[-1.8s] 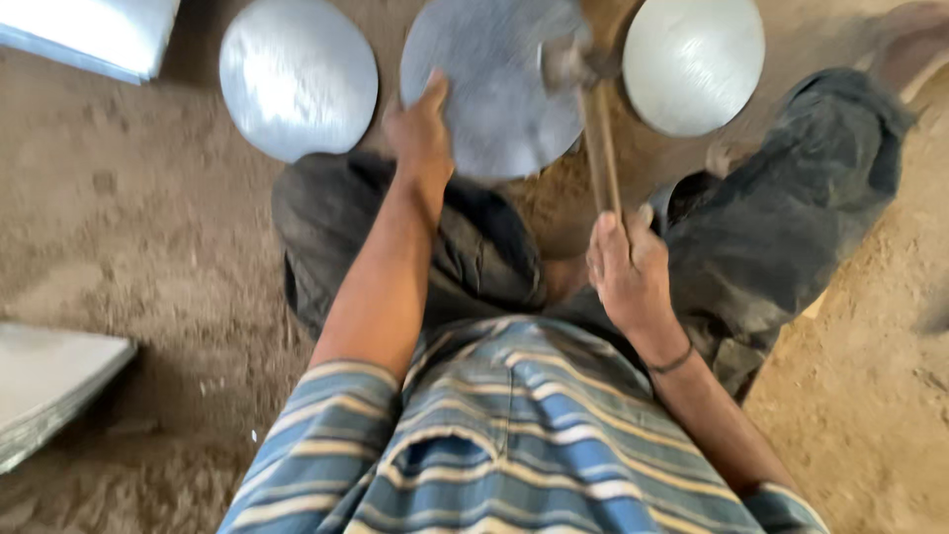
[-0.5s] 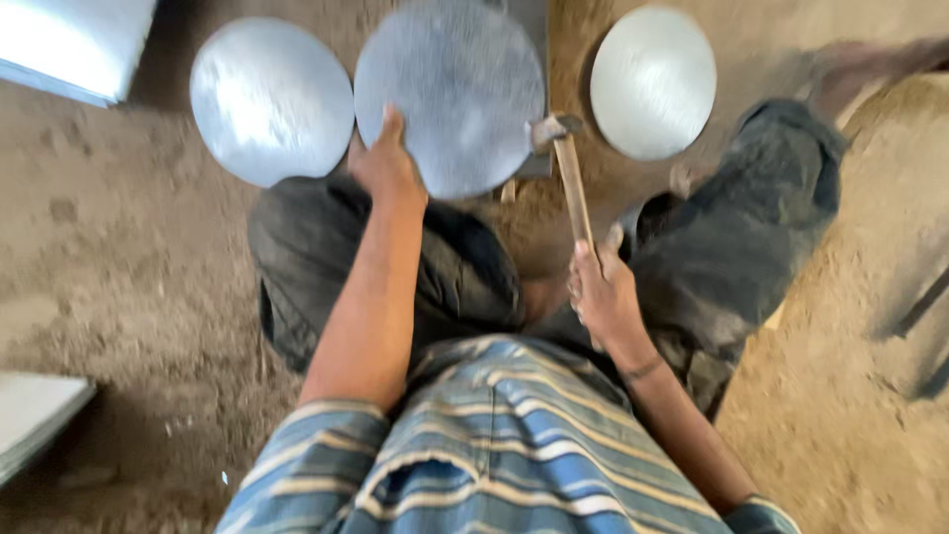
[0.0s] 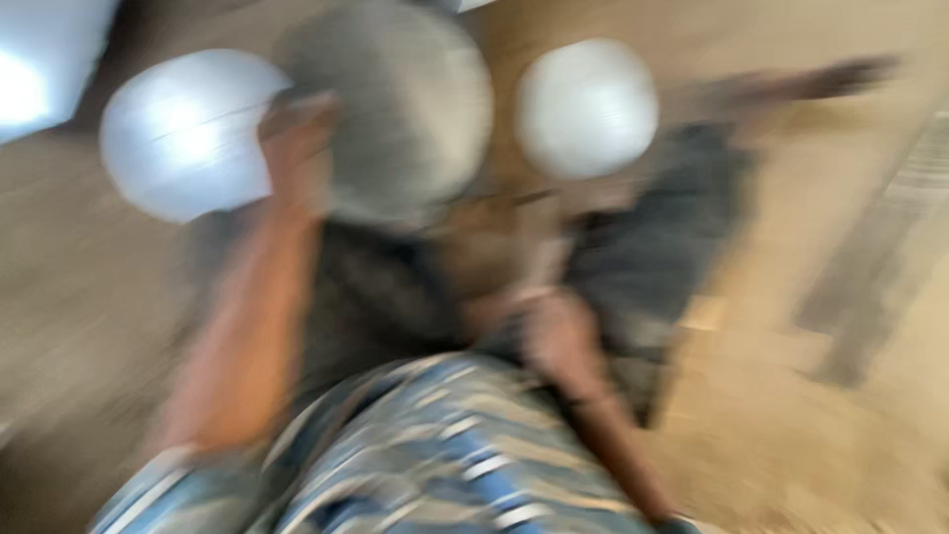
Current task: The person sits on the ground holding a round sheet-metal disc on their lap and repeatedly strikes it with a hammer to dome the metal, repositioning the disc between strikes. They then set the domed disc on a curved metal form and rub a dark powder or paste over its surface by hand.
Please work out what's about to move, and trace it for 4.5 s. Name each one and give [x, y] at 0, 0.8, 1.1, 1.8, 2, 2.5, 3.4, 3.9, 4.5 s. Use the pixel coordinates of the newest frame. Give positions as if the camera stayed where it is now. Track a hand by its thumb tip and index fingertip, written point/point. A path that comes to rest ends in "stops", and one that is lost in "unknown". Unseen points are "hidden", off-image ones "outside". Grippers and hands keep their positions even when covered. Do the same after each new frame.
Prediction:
round sheet-metal disc: [385, 111] [403, 157] [408, 168] [435, 176] [411, 179] [383, 153] [192, 121] stops
round sheet-metal disc: [587, 108] [587, 108] [587, 108] [587, 108] [587, 108] [587, 108] [565, 109] [419, 114] [384, 160]
wooden-handled hammer: [543, 267] [476, 267] [476, 267] [476, 267] [476, 267] [476, 267] [476, 267] [476, 267] [528, 239]
left hand: [316, 143]/[297, 114] [375, 67]/[353, 79] [366, 77]/[361, 107] [409, 99]/[365, 101] [373, 97]/[343, 115] [332, 86]/[315, 114] [241, 173]/[224, 161] [277, 129]/[341, 120] [333, 155]/[318, 143]
right hand: [534, 288]/[529, 309] [434, 53]/[449, 87] [447, 80]/[452, 100] [465, 84]/[487, 132] [431, 76]/[464, 115] [472, 80]/[471, 70] [612, 130]/[608, 141] [479, 231]/[481, 205] [527, 267]/[520, 247]

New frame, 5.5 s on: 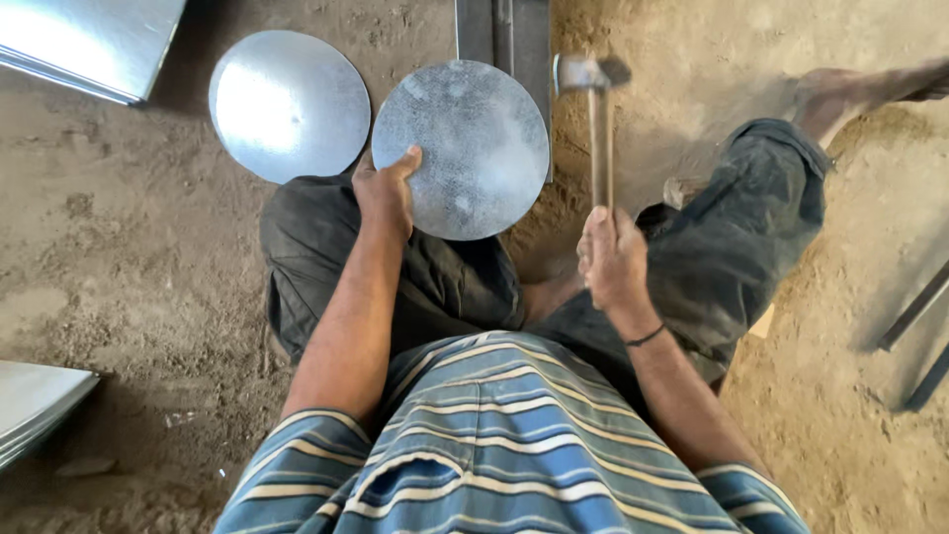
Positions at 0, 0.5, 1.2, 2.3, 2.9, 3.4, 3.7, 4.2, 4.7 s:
round sheet-metal disc: [461, 150] [454, 144] [452, 131] [475, 150] [470, 165] [463, 164] [457, 157] [454, 150] [453, 140]
wooden-handled hammer: [601, 156] [598, 179] [576, 209] [561, 243] [593, 191] [602, 169] [604, 177] [589, 191] [581, 198]
left hand: [415, 151]/[400, 134] [409, 148]/[387, 132] [408, 148]/[387, 132] [445, 198]/[438, 192] [440, 133]/[421, 133] [425, 138]/[403, 137] [414, 136]/[397, 142] [407, 133]/[390, 137] [401, 124]/[390, 124]
right hand: [599, 202]/[590, 228] [594, 226]/[585, 251] [584, 250]/[576, 273] [573, 290]/[571, 312] [590, 236]/[581, 260] [600, 216]/[590, 242] [600, 227]/[588, 253] [591, 239]/[583, 263] [592, 237]/[585, 260]

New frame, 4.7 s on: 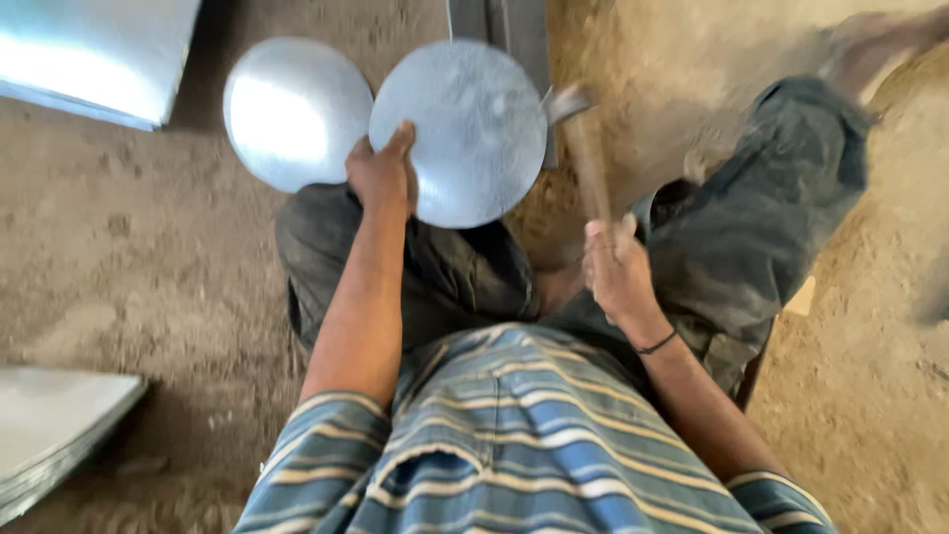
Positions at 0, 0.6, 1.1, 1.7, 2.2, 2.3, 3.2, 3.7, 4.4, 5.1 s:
round sheet-metal disc: [458, 133] [456, 119] [459, 112] [463, 106] [463, 121] [463, 121] [462, 138] [461, 137] [460, 128] [462, 122]
wooden-handled hammer: [592, 181] [586, 192] [601, 190] [581, 207] [577, 218] [579, 209] [588, 165] [617, 166] [595, 180] [606, 193]
left hand: [404, 122]/[395, 123] [405, 125]/[390, 125] [409, 124]/[393, 120] [410, 124]/[394, 120] [406, 139]/[385, 132] [395, 113]/[360, 108] [414, 130]/[398, 128] stops
right hand: [606, 221]/[601, 245] [599, 233]/[595, 261] [604, 238]/[593, 261] [597, 250]/[591, 279] [593, 258]/[594, 283] [597, 253]/[597, 278] [609, 201]/[604, 231] [617, 212]/[608, 243] [601, 229]/[596, 258] [606, 237]/[599, 268]

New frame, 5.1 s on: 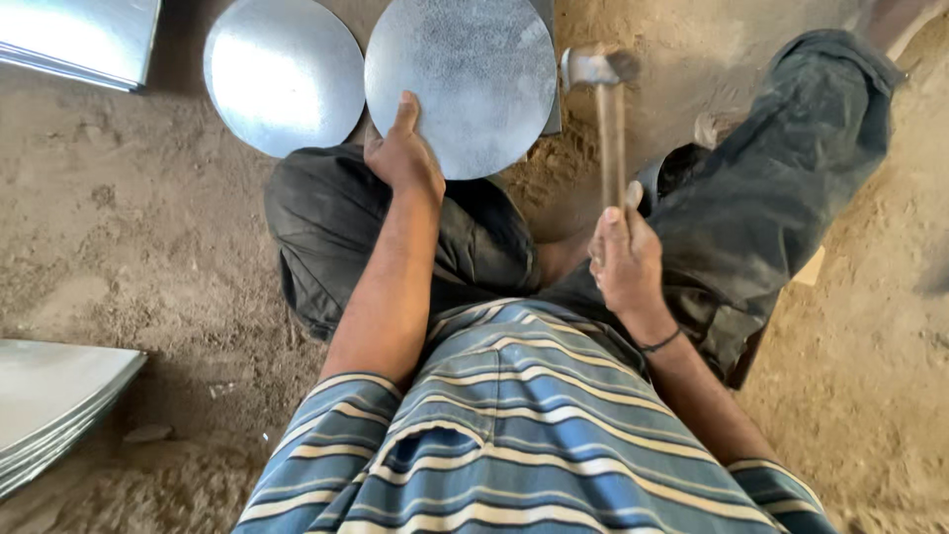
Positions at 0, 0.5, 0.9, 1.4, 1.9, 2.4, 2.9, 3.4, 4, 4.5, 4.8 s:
round sheet-metal disc: [460, 80] [462, 71] [479, 88] [463, 112] [455, 103] [455, 97] [455, 93] [455, 85] [459, 82] [468, 56] [477, 47]
wooden-handled hammer: [612, 156] [611, 164] [580, 189] [614, 141] [598, 133] [607, 146] [622, 158] [611, 161] [606, 173] [607, 167] [594, 172]
left hand: [409, 96]/[392, 92] [412, 91]/[395, 87] [432, 142]/[429, 140] [417, 85]/[407, 76] [401, 95]/[392, 88] [397, 92]/[389, 85] [398, 94]/[387, 87] [399, 94]/[383, 84] [408, 98]/[389, 85] [417, 79]/[408, 73] [426, 66]/[420, 76]
right hand: [612, 204]/[603, 236] [609, 216]/[600, 245] [595, 237]/[593, 262] [614, 208]/[599, 236] [602, 190]/[597, 219] [613, 196]/[602, 225] [617, 211]/[605, 240] [608, 219]/[598, 244] [606, 223]/[597, 250] [608, 222]/[599, 250] [601, 226]/[592, 251]

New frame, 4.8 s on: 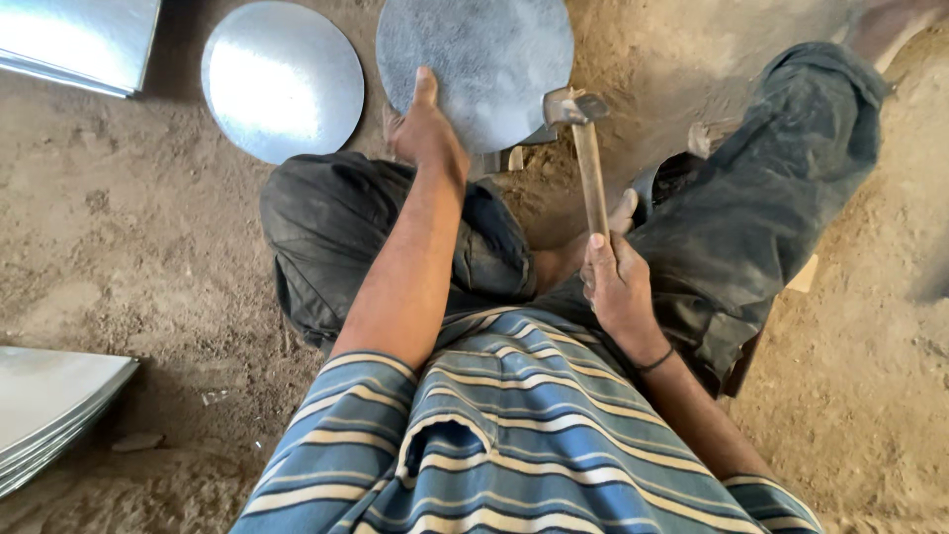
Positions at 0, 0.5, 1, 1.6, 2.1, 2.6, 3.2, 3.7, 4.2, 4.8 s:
round sheet-metal disc: [474, 56] [474, 67] [459, 103] [465, 117] [482, 148] [613, 153] [519, 63] [504, 68] [505, 60] [503, 47]
wooden-handled hammer: [590, 184] [553, 187] [600, 116] [628, 168] [596, 230] stops
quarter-circle metal tray: hidden hidden hidden hidden hidden outside [495, 48] [498, 45] [499, 43] [495, 33]
left hand: [423, 75]/[418, 85] [422, 80]/[407, 81] [409, 101]/[397, 91] [418, 106]/[407, 103] [454, 92]/[418, 64] outside [505, 199]/[500, 190] [463, 139]/[437, 71] [453, 137]/[411, 67] [437, 111]/[405, 42]
right hand: [597, 235]/[588, 260] [577, 233]/[573, 261] [607, 174]/[599, 206] [624, 201]/[614, 226] [558, 125]/[581, 95] [694, 169]/[681, 161] [563, 149]/[555, 153] [548, 157]/[581, 96] [551, 152]/[589, 89] [552, 136]/[582, 95]

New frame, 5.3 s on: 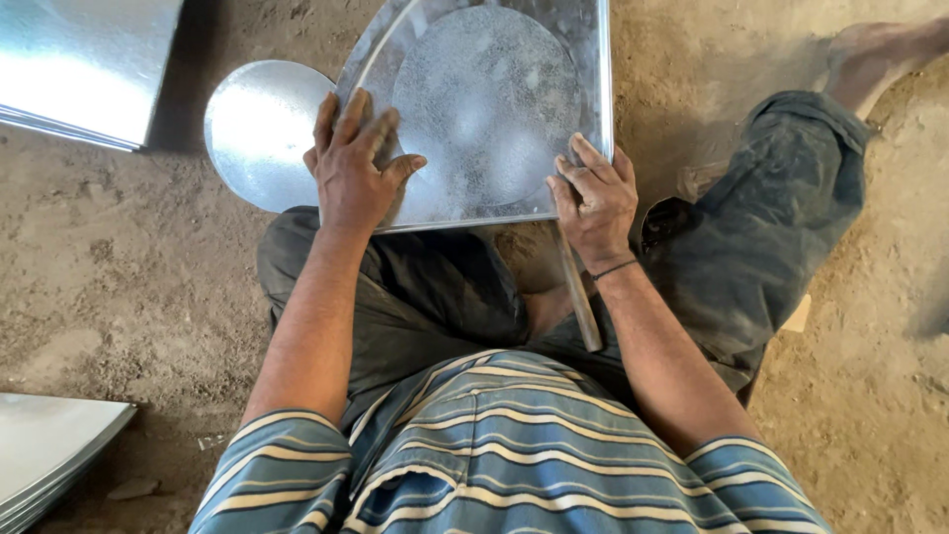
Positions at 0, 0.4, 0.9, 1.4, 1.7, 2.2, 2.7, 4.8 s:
round sheet-metal disc: [486, 104] [484, 104] [485, 103] [480, 112] [485, 114] [484, 99] [484, 79] outside
quarter-circle metal tray: [482, 98] [477, 100] [481, 98] [471, 107] [470, 115] [471, 106] [478, 86] outside
left hand: [426, 166]/[389, 114] [428, 163]/[383, 103] [428, 166]/[397, 117] [427, 149]/[392, 99] [432, 158]/[396, 111] [423, 139]/[397, 91] [414, 131]/[387, 86] outside
right hand: [553, 181]/[563, 159] [551, 179]/[603, 128] [553, 177]/[563, 154] [561, 172]/[589, 130] [566, 175]/[583, 130] [562, 171]/[564, 153] [554, 159]/[556, 152] [796, 383]/[817, 372]

